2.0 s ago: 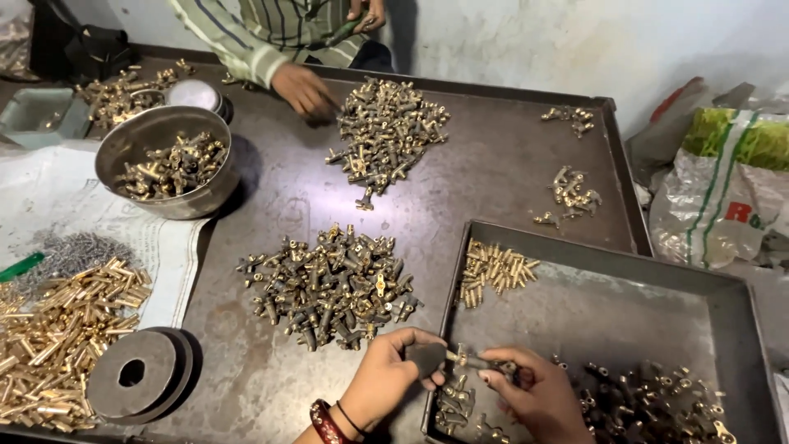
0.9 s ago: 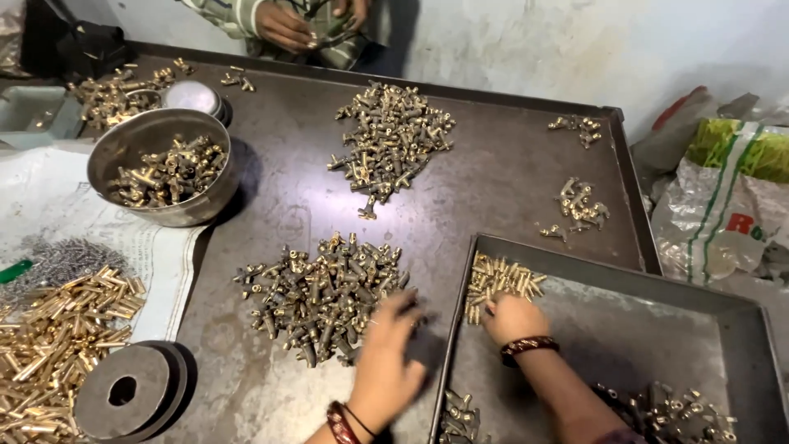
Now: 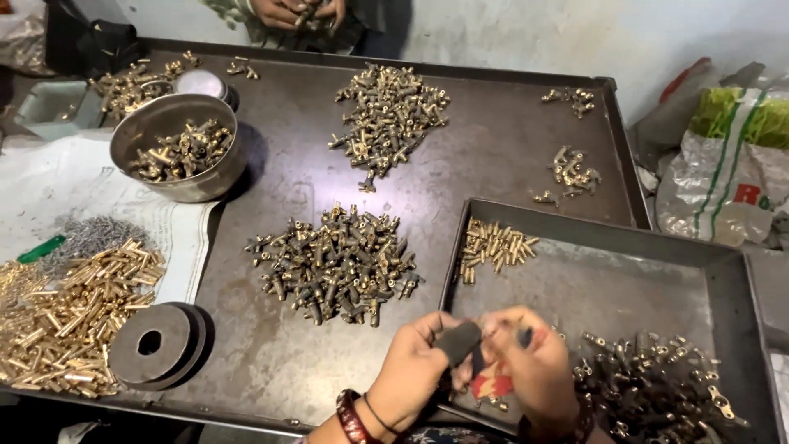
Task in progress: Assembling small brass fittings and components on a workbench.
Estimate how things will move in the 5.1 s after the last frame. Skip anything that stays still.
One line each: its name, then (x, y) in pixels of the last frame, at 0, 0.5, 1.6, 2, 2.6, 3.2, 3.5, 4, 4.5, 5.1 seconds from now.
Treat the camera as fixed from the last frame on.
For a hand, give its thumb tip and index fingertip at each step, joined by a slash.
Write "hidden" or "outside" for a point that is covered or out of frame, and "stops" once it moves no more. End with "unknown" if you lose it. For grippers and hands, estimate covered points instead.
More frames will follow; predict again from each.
dark grey grip pad: (457, 342) (411, 329) (442, 330) (455, 331) (453, 344) (458, 344) (468, 367) (444, 337) (436, 347) (417, 345)
red-handled screwdriver: (492, 381) hidden hidden hidden hidden (523, 390) (523, 402) hidden hidden hidden
navy patterned cloth scrap: (524, 337) hidden (489, 335) hidden hidden (542, 343) (515, 389) hidden hidden hidden
small brass pin: (486, 329) (435, 314) hidden hidden hidden hidden hidden hidden hidden hidden
small brass pin: hidden hidden hidden hidden hidden (479, 332) (491, 356) (471, 330) (459, 335) (437, 327)
left hand: (463, 335)/(467, 338) (414, 335)/(426, 312) (339, 273)/(335, 257) (447, 320)/(452, 304) (448, 350)/(464, 336) (465, 343)/(476, 330) (481, 357)/(483, 373) (454, 341)/(462, 333) (438, 350)/(453, 330) (416, 350)/(429, 325)
right hand: (496, 328)/(493, 321) (469, 332)/(472, 325) (483, 336)/(477, 328) (468, 361)/(470, 347) (481, 312)/(490, 305) (518, 344)/(524, 330) (492, 376)/(499, 353) (487, 397)/(471, 376) (473, 409)/(469, 399) (457, 364)/(458, 346)

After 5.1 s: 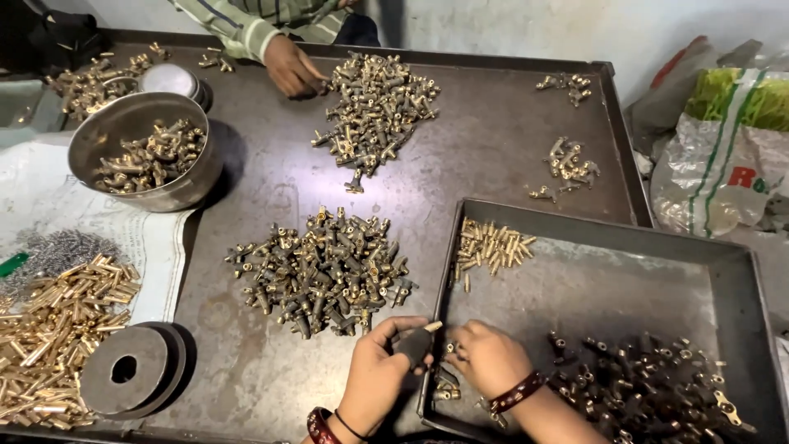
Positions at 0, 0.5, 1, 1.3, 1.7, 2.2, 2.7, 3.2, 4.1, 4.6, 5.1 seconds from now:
dark grey grip pad: (414, 345) (434, 358) (433, 366) (434, 350) (436, 332) (463, 366) (436, 344) (442, 346) (430, 357) (384, 310) (438, 340)
red-handled screwdriver: hidden hidden (501, 386) (500, 366) (499, 349) (494, 408) (502, 394) (508, 384) (498, 361) (492, 359) (495, 370)
navy patterned cloth scrap: hidden hidden (480, 374) (483, 333) (485, 300) (491, 361) (526, 368) (532, 334) (477, 350) (473, 349) (482, 343)
small brass pin: (434, 326) (459, 350) hidden hidden hidden hidden hidden hidden hidden hidden hidden
left hand: (414, 351)/(425, 325) (440, 360)/(452, 345) (423, 370)/(443, 332) (341, 292)/(342, 265) (428, 332)/(442, 295) (459, 369)/(474, 329) (447, 342)/(460, 333) (445, 340)/(453, 333) (423, 364)/(435, 339) (370, 316)/(380, 282) (427, 336)/(433, 306)
right hand: (455, 360)/(456, 342) (504, 386)/(487, 363) (464, 376)/(466, 353) (469, 286)/(478, 277) (477, 306)/(479, 300) (484, 341)/(475, 344) (495, 378)/(492, 362) (496, 344)/(488, 339) (463, 357)/(465, 333) (461, 360)/(458, 339) (464, 276)/(473, 271)

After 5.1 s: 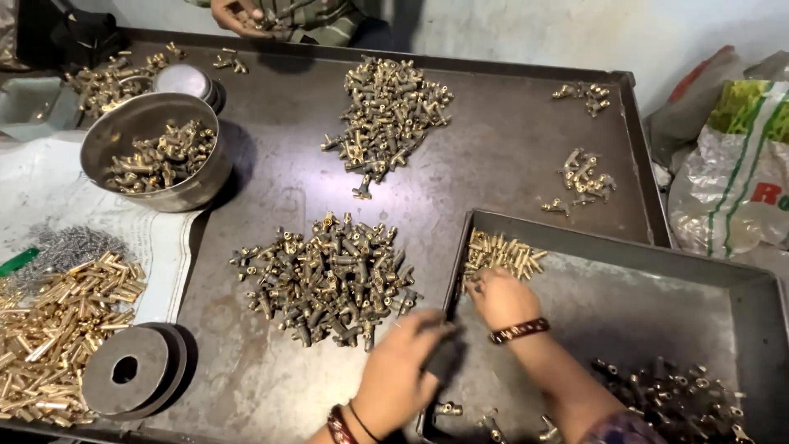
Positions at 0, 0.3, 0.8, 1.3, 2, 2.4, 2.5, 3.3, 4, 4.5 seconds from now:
dark grey grip pad: (440, 356) (427, 350) (451, 363) (459, 397) (442, 377) (448, 381) (448, 381) hidden hidden (479, 393)
red-handled screwdriver: (497, 388) (498, 395) (500, 408) (535, 427) hidden hidden hidden hidden hidden outside
navy patterned cloth scrap: (485, 359) (491, 356) (500, 351) (511, 405) (501, 387) (497, 379) (501, 385) (494, 412) (478, 414) (531, 413)
dark brass valve fitting: hidden hidden hidden (505, 440) (482, 395) (479, 373) (473, 375) hidden hidden hidden
small brass pin: hidden hidden (471, 347) (484, 388) (463, 367) (462, 368) (466, 370) hidden hidden hidden
left hand: (428, 352)/(436, 320) (423, 358)/(438, 329) (450, 362)/(464, 336) (473, 392)/(482, 399) (442, 373)/(454, 357) (445, 376)/(452, 362) (447, 379)/(455, 364) (320, 287)/(329, 257) (466, 307)/(463, 297) (492, 389)/(497, 396)
right hand: (469, 287)/(479, 283) (470, 295)/(478, 288) (485, 347)/(482, 343) (492, 403)/(494, 378) (498, 403)/(497, 391) (486, 390)/(489, 374) (486, 391)/(489, 372) (476, 427)/(476, 405) (478, 420)/(467, 395) (515, 402)/(522, 374)

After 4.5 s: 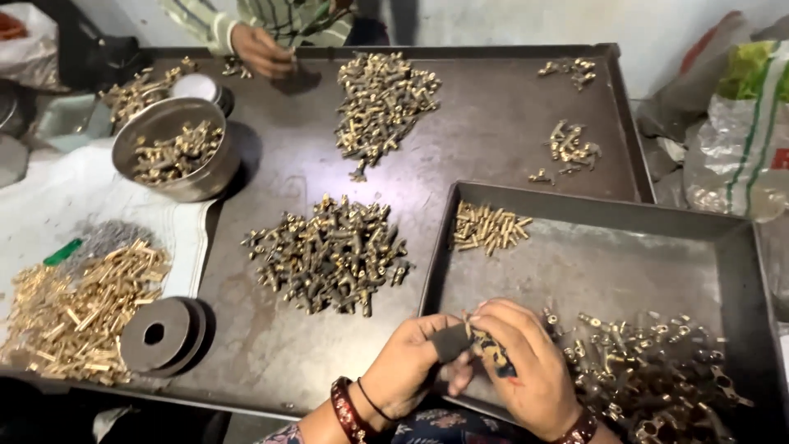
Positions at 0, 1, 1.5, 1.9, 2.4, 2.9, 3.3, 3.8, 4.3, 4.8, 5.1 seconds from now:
dark grey grip pad: (450, 342) (409, 340) (386, 306) (403, 298) (424, 288) (444, 326) (440, 350) (417, 323) (430, 331) (441, 323) (449, 318)
red-handled screwdriver: (512, 381) (478, 353) (501, 393) (510, 352) (491, 250) (515, 352) (504, 382) (529, 388) (548, 393) (564, 397) (640, 386)
navy patterned cloth scrap: (493, 352) (459, 345) (498, 342) (507, 311) (521, 309) (537, 307) (485, 366) (527, 328) (558, 300) (543, 392) (607, 383)
dark brass valve fitting: (429, 352) (432, 333) (402, 297) hidden hidden hidden hidden hidden hidden hidden hidden
small brass pin: hidden hidden hidden hidden hidden (461, 310) (464, 357) (441, 309) (445, 317) hidden hidden
left hand: (461, 337)/(468, 344) (412, 336)/(422, 325) (370, 303)/(385, 275) (362, 255)/(366, 221) (421, 294)/(436, 275) (450, 324)/(461, 305) (453, 345)/(454, 358) (422, 318)/(436, 302) (427, 333)/(442, 313) (511, 312)/(524, 304) (522, 312)/(526, 304)
right hand: (480, 345)/(482, 316) (443, 348)/(443, 326) (471, 348)/(467, 328) (490, 318)/(479, 309) (489, 258)/(503, 248) (507, 312)/(504, 306) (481, 366)/(473, 339) (545, 309)/(542, 306) (541, 314)/(546, 296) (571, 393)/(554, 364) (615, 397)/(614, 365)

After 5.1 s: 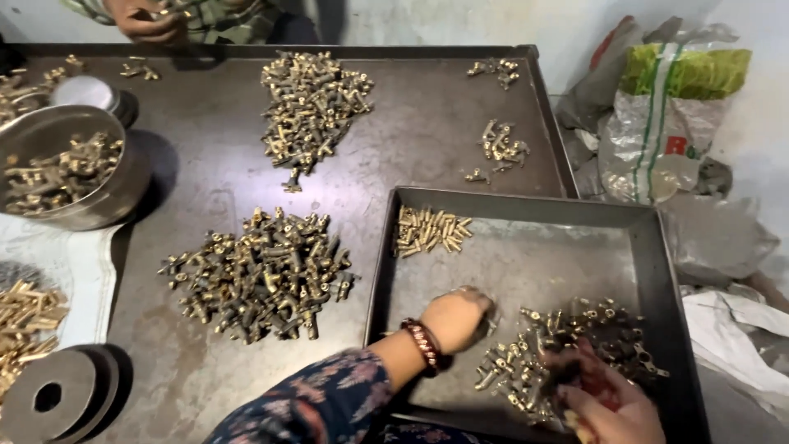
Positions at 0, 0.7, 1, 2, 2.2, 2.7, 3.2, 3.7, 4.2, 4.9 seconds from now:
dark grey grip pad: (412, 338) (432, 326) (430, 356) (346, 294) (377, 360) (350, 338) (381, 360) (376, 355) (417, 296) (447, 307)
red-handled screwdriver: (589, 380) (499, 343) (477, 362) (446, 330) (417, 322) (445, 289) (452, 325) (472, 324) (588, 350) (584, 397)
navy patterned cloth scrap: (561, 380) (483, 353) (471, 354) (435, 359) (433, 344) (428, 311) (426, 335) (447, 336) hidden hidden
brass fitting with oval flange: hidden (434, 307) (431, 331) (377, 297) (365, 304) (344, 316) (389, 333) (383, 331) hidden hidden
left hand: (481, 320)/(485, 312) (447, 327)/(458, 312) (443, 336)/(459, 311) (364, 286)/(385, 273) (379, 357)/(387, 341) (360, 326)/(358, 299) (394, 355)/(404, 320) (380, 348)/(379, 321) (401, 304)/(412, 277) (476, 365)/(469, 345)
right hand: (568, 393)/(566, 362) (484, 360)/(483, 343) (455, 366)/(455, 340) (429, 354)/(421, 358) (413, 335)/(411, 327) (425, 311)/(423, 298) (429, 340)/(423, 322) (455, 345)/(443, 309) (573, 361)/(577, 337) (557, 395)/(566, 377)

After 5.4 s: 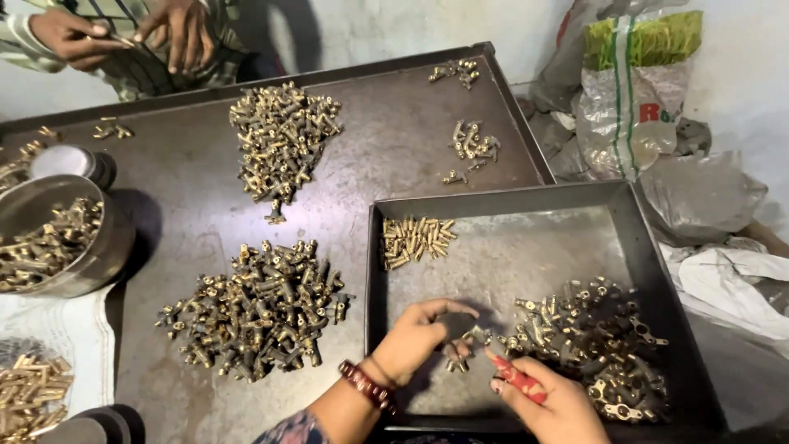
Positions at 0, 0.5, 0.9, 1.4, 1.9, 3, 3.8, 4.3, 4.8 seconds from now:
dark grey grip pad: (456, 324) (417, 287) (417, 301) (372, 344) hidden (419, 382) (419, 308) (382, 380) (430, 334)
red-handled screwdriver: (519, 379) (442, 367) (442, 372) (479, 363) (511, 345) (468, 374) (461, 377) (521, 362) (498, 334)
brass fitting with oval flange: (461, 349) (429, 327) (376, 337) (308, 351) (237, 365) stops
dark brass valve fitting: hidden hidden hidden (444, 355) hidden (422, 353) (412, 350) (407, 349) hidden
left hand: (463, 326)/(475, 320) (423, 290)/(437, 296) (415, 300)/(429, 269) (382, 335)/(394, 314) (452, 341)/(451, 326) (436, 377)/(449, 344) (436, 316)/(451, 314) (380, 380)/(391, 363) (432, 338)/(439, 327)
right hand: (501, 389)/(504, 373) (441, 377)/(444, 354) (428, 376)/(429, 348) (456, 381)/(448, 378) (490, 356)/(487, 351) (456, 384)/(459, 373) (435, 395)/(438, 391) (501, 381)/(495, 373) (507, 349)/(507, 329)

